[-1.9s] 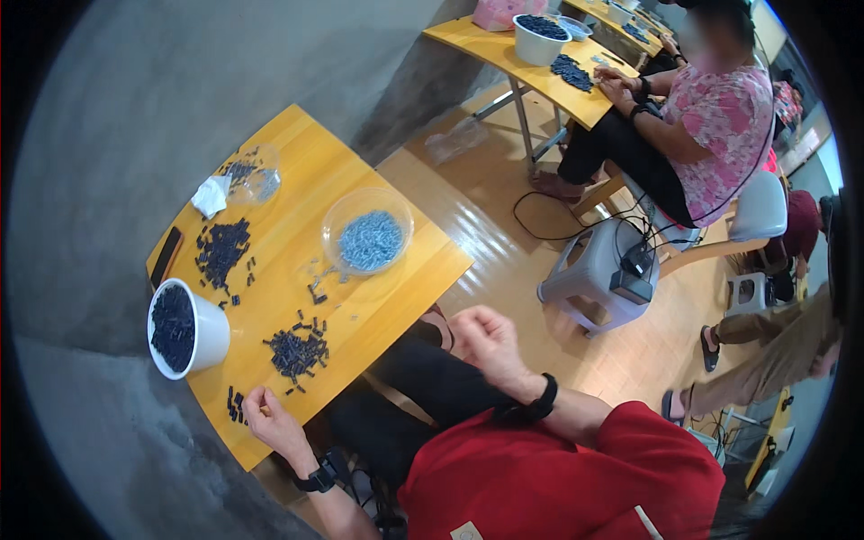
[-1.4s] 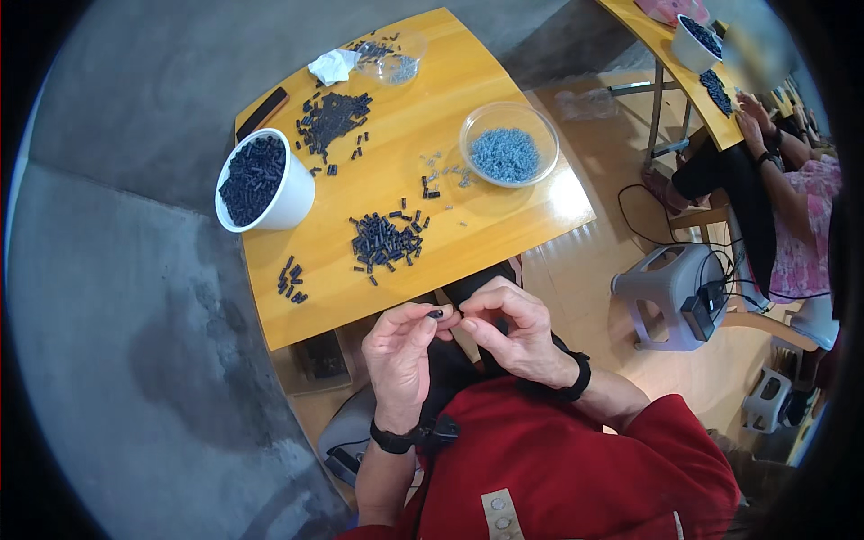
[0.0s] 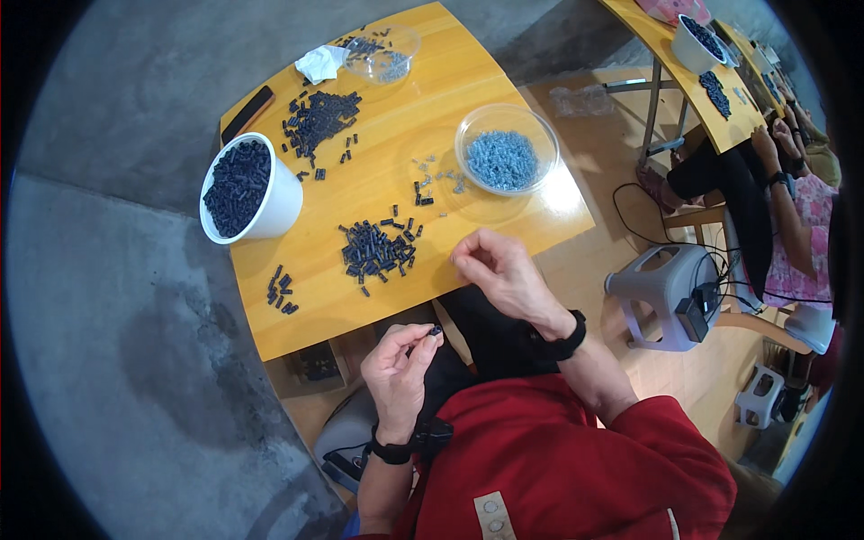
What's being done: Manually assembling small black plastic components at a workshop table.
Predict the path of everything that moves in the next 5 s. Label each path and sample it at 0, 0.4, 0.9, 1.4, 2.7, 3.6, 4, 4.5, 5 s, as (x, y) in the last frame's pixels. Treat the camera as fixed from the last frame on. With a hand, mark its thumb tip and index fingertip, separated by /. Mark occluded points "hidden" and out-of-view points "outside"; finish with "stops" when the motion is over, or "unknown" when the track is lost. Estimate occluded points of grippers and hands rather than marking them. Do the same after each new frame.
small black plastic sleeve: (435, 331) (447, 345) (446, 344) (450, 344) (424, 333) (436, 339) (437, 335) (437, 331) (444, 335)
tiny gray pin: hidden (470, 314) (455, 342) hidden hidden hidden hidden hidden hidden
left hand: (432, 340)/(429, 327) (444, 352)/(439, 338) (440, 350)/(437, 338) (439, 347)/(439, 340) (422, 342)/(419, 331) (432, 347)/(428, 334) (432, 342)/(429, 329) (433, 338)/(429, 327) (439, 343)/(436, 331)
right hand: (461, 261)/(460, 254) (482, 309)/(471, 308) (463, 342)/(459, 340) (459, 342)/(464, 335) (443, 283)/(435, 269) (468, 301)/(455, 305) (470, 305)/(456, 308) (475, 303)/(457, 308) (477, 314)/(465, 323)

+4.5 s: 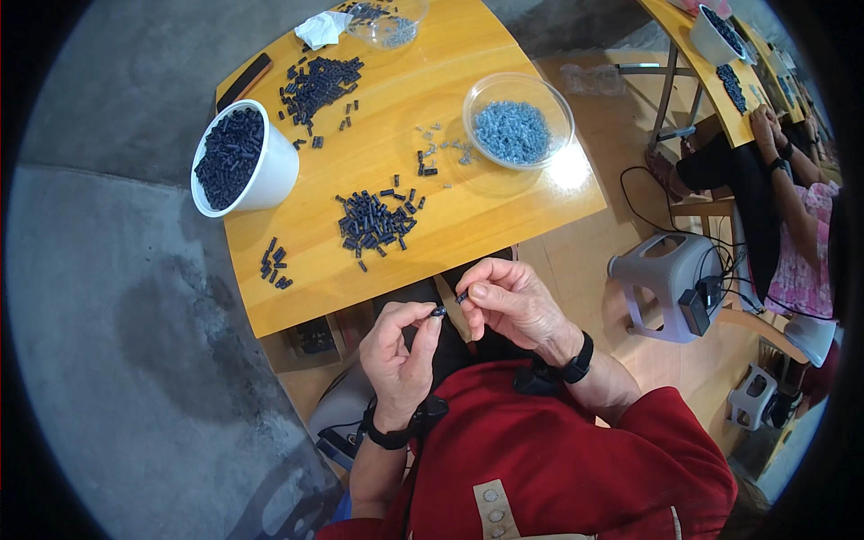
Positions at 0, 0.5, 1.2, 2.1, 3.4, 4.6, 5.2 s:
small black plastic sleeve: (437, 312) (445, 317) (450, 320) (454, 320) (310, 290) (297, 252) (297, 252)
small black plastic insert: (462, 297) (463, 312) (457, 318) hidden hidden hidden hidden
left hand: (433, 319)/(428, 307) (439, 324)/(436, 311) (440, 326)/(437, 316) (446, 324)/(445, 315) (314, 299)/(308, 291) (369, 265)/(356, 265) (359, 260)/(354, 255)
right hand: (479, 284)/(459, 287) (480, 296)/(467, 304) (473, 307)/(460, 308) (470, 300)/(462, 311) (443, 294)/(439, 294) (472, 223)/(477, 223) (476, 224)/(478, 224)

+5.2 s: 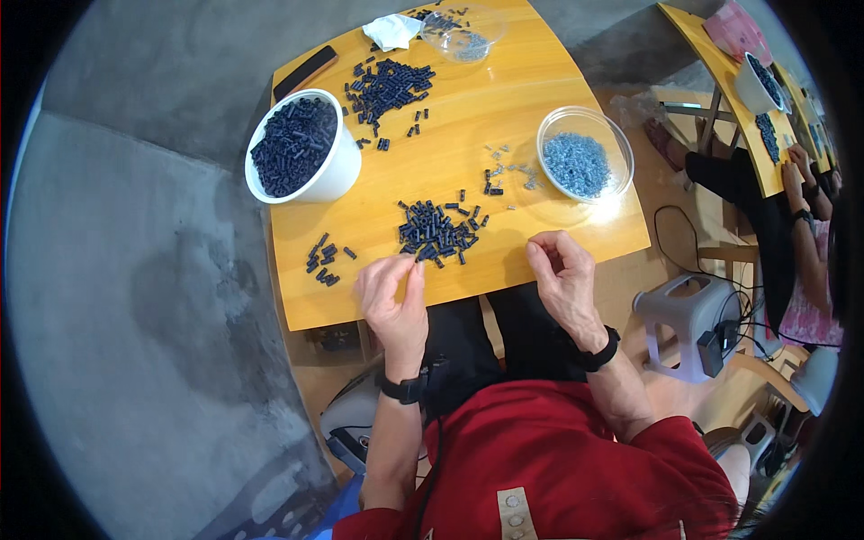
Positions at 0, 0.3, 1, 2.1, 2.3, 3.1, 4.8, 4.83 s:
small black plastic sleeve: (416, 261) (454, 311) (493, 335) (475, 311) (477, 318) (502, 356) (468, 315) (466, 313)
left hand: (413, 268)/(410, 263) (454, 318)/(450, 309) (491, 338)/(487, 325) (470, 318)/(467, 309) (470, 324)/(468, 315) (493, 359)/(491, 349) (466, 324)/(461, 311) (465, 323)/(460, 311)
right hand: (532, 248)/(534, 248) (497, 308)/(497, 303) (501, 318)/(494, 342) (512, 213)/(512, 204) (517, 246)/(516, 246) (545, 327)/(530, 318) (508, 219)/(511, 213) (509, 223)/(510, 220)

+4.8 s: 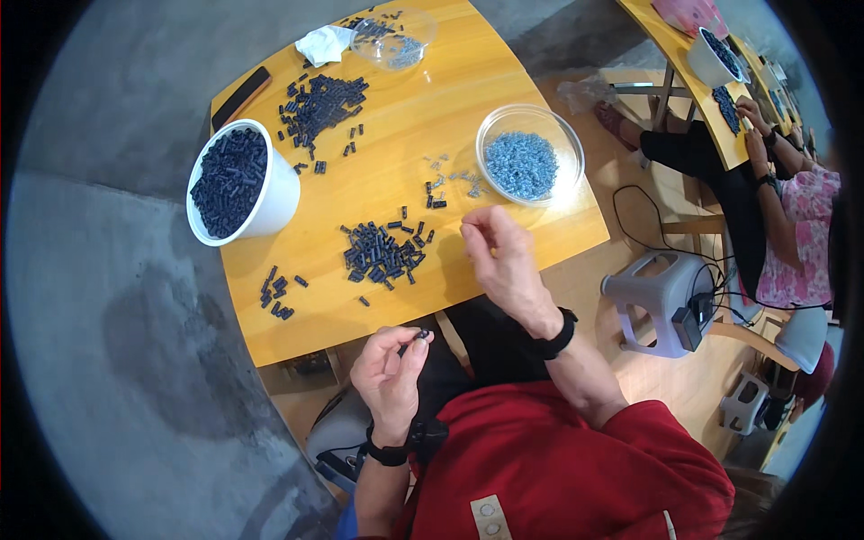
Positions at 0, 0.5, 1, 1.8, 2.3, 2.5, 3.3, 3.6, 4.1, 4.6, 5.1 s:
small black plastic sleeve: (421, 335) (439, 345) (450, 359) (449, 361) (452, 359) (450, 362) (384, 365) (380, 368) (431, 370) (459, 368) (452, 370)
tiny gray pin: hidden (465, 323) (463, 355) (461, 358) hidden hidden hidden hidden hidden hidden hidden
small black plastic insert: (365, 301) (365, 301) (365, 301) (365, 301) (365, 301) (365, 301) (365, 301) (394, 316) (463, 347) (481, 371) (475, 371)
left hand: (423, 343)/(415, 332) (439, 353)/(430, 339) (448, 367)/(441, 355) (448, 369)/(440, 359) (446, 367)/(441, 360) (450, 367)/(446, 360) (385, 370)/(380, 363) (382, 373)/(375, 367) (432, 374)/(426, 365) (457, 375)/(451, 364) (452, 376)/(445, 366)
right hand: (456, 235)/(457, 231) (476, 318)/(460, 317) (471, 352)/(463, 349) (474, 355)/(466, 352) (469, 361)/(474, 353) (467, 369)/(472, 360) (383, 316)/(377, 305) (387, 310)/(374, 298) (470, 338)/(457, 332) (491, 366)/(481, 356) (485, 367)/(473, 359)

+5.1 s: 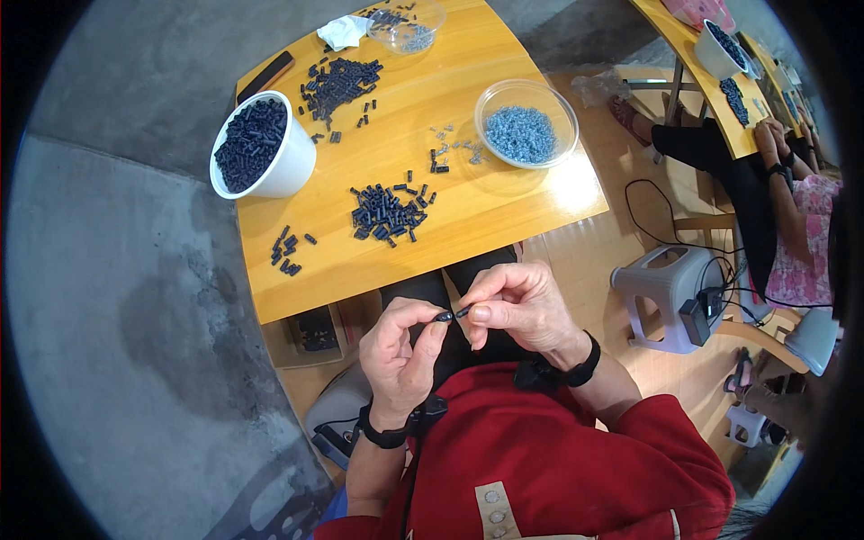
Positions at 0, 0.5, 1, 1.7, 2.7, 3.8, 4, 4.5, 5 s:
small black plastic sleeve: (443, 317) (444, 313) (455, 305) (480, 294) hidden hidden hidden hidden hidden
small black plastic insert: (462, 312) (458, 310) (466, 301) (488, 294) hidden hidden hidden hidden hidden
left hand: (442, 324)/(436, 312) (443, 318)/(437, 307) (447, 309)/(445, 303) (469, 299)/(471, 292) (470, 332)/(469, 318) (300, 274)/(292, 264) (327, 286)/(320, 274) (378, 291)/(376, 275) (386, 293)/(385, 279)
right hand: (475, 313)/(463, 304) (473, 307)/(462, 300) (478, 304)/(474, 298) (492, 287)/(466, 282) (464, 324)/(462, 327) (466, 211)/(465, 190) (453, 203)/(451, 160) (429, 179)/(438, 135) (428, 185)/(441, 145)

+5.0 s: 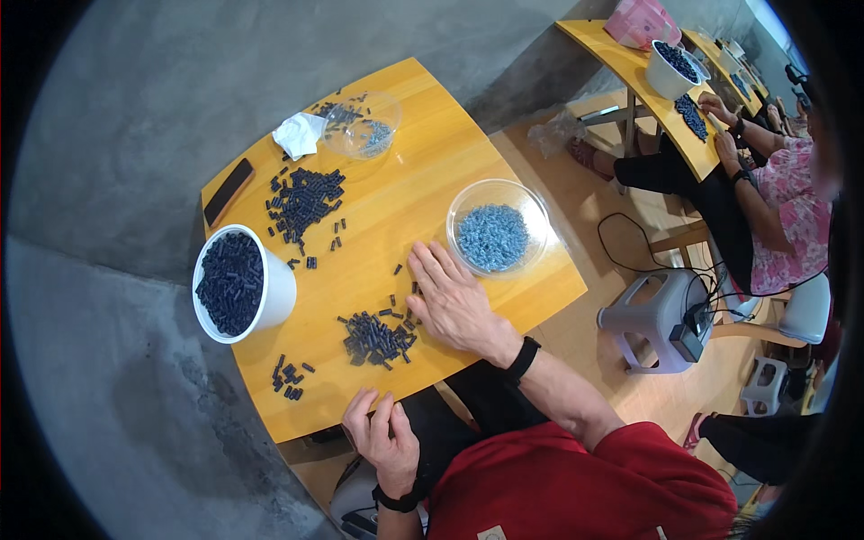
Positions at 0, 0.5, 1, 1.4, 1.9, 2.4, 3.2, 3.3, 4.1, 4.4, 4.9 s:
small black plastic sleeve: hidden hidden hidden hidden hidden (377, 356) (420, 414) (430, 415) (436, 408) (433, 411) (443, 427)
left hand: (392, 409)/(388, 399) (414, 413)/(410, 402) (419, 418)/(415, 409) (399, 407)/(389, 400) (381, 366)/(377, 362) (378, 365)/(373, 361) (420, 420)/(415, 416) (428, 419)/(423, 413) (430, 413)/(430, 409) (429, 418)/(428, 412) (439, 432)/(435, 428)
right hand: (410, 300)/(416, 257) (427, 345)/(431, 298) (437, 338)/(432, 297) (443, 336)/(437, 320) (445, 384)/(443, 379) (442, 390)/(441, 383) (430, 418)/(438, 413) (440, 416)/(446, 409) (479, 318)/(475, 315) (467, 342)/(467, 338) (463, 416)/(455, 412)

